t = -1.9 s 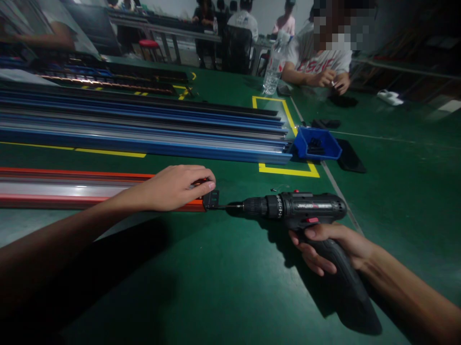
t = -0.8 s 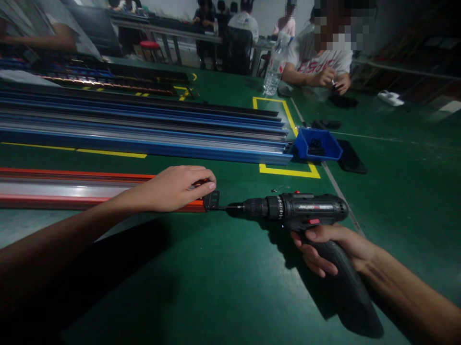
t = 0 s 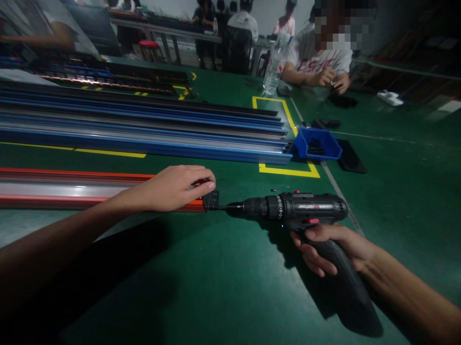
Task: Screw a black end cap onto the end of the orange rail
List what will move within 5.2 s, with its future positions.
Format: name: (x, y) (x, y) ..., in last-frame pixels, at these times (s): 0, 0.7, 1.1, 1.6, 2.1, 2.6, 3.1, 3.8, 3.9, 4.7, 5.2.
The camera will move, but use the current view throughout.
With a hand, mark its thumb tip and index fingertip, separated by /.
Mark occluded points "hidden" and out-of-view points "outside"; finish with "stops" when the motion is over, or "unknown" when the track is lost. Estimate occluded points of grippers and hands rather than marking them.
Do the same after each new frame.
right hand: (309, 236)/(298, 243) (308, 235)/(296, 243) (310, 236)/(290, 240) (322, 231)/(289, 244) (316, 238)/(288, 240) (310, 236)/(287, 243) (312, 239)/(295, 246) (312, 238)/(300, 249) (311, 238)/(300, 249) (311, 238)/(301, 251) (312, 237)/(298, 250)

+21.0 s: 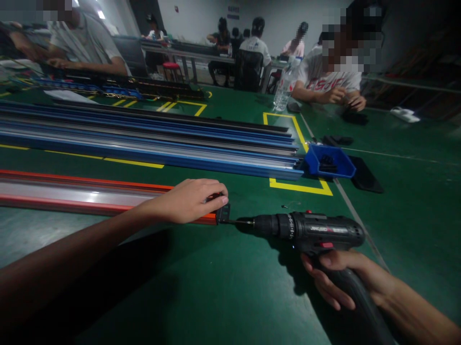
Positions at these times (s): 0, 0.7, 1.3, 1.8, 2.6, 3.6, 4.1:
right hand: (325, 261)/(310, 268) (325, 261)/(306, 264) (326, 261)/(304, 264) (326, 262)/(299, 262) (325, 262)/(299, 263) (325, 256)/(306, 266) (325, 265)/(308, 269)

